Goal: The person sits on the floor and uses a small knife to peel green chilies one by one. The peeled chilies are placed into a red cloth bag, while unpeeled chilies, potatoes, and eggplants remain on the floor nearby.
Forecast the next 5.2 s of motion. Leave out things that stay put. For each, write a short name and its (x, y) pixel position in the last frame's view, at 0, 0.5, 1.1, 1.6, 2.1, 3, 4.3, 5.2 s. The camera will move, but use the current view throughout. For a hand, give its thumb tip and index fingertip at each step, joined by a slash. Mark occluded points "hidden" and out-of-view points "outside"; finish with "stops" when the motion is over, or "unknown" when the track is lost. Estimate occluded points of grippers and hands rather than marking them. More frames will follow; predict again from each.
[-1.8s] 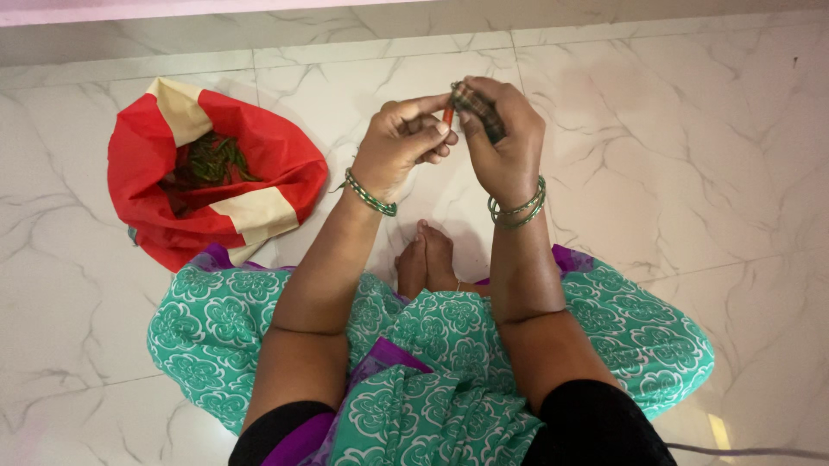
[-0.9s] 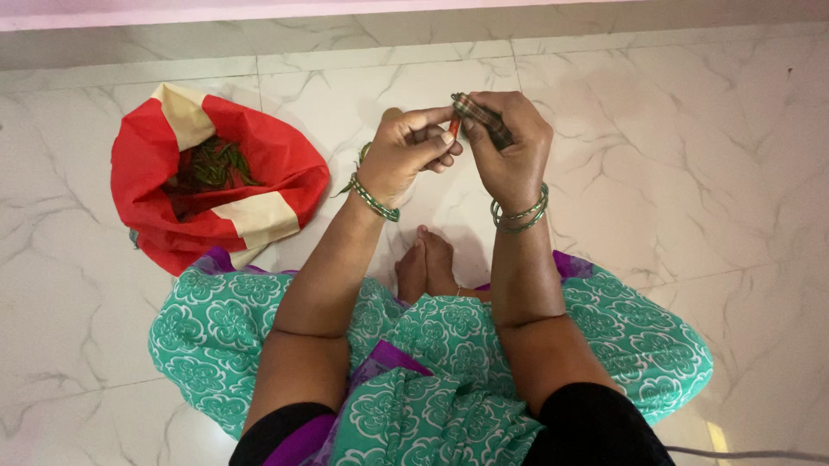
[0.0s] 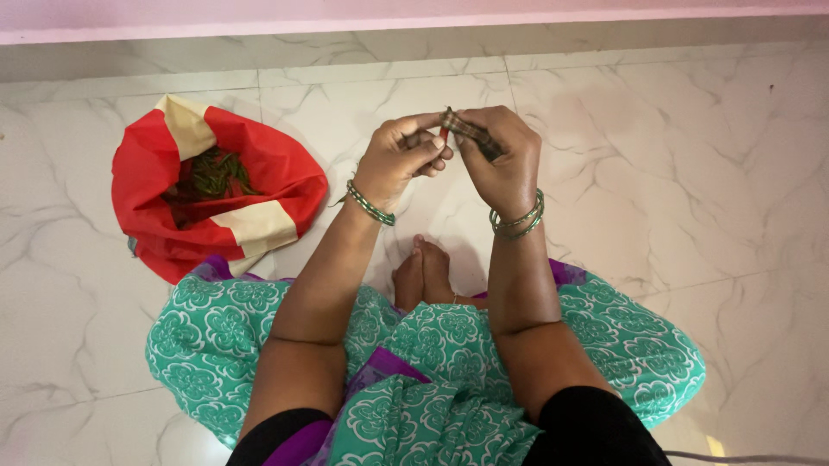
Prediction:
red and green chili: (444, 129) (436, 122) (434, 121) (438, 127) (433, 125) (427, 122) (443, 132) (437, 129)
left hand: (438, 141)/(448, 118) (431, 135)/(438, 112) (428, 133)/(436, 111) (435, 139)/(439, 119) (428, 138)/(434, 117) (422, 131)/(428, 111) (438, 142)/(444, 124) (432, 144)/(439, 119)

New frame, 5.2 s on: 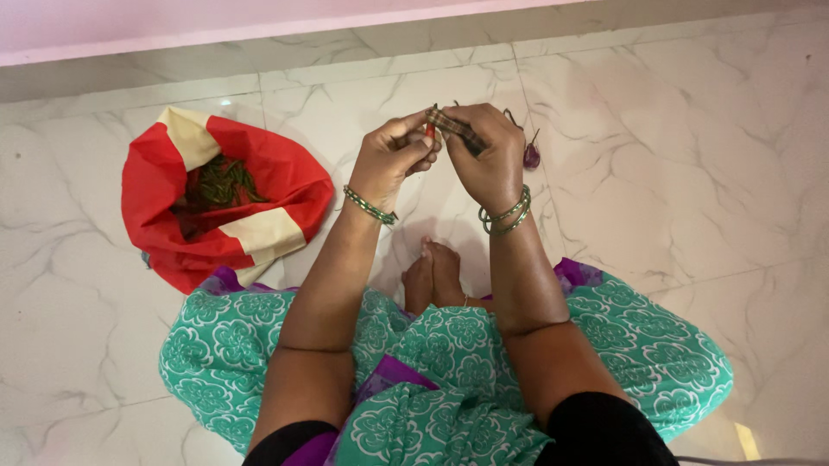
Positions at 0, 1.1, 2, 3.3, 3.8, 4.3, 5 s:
red and green chili: (430, 127) (418, 147) (406, 141) (402, 149) (414, 151) stops
folded dark checkered cloth: (459, 129) (435, 140) (424, 142) (421, 150) (428, 142) stops
left hand: (426, 142)/(432, 116) (418, 168)/(417, 141) (408, 159)/(408, 134) (402, 161)/(407, 146) (410, 160)/(417, 146) stops
right hand: (450, 132)/(449, 113) (432, 144)/(426, 127) (420, 147)/(413, 130) (419, 156)/(411, 138) (424, 147)/(415, 128) stops

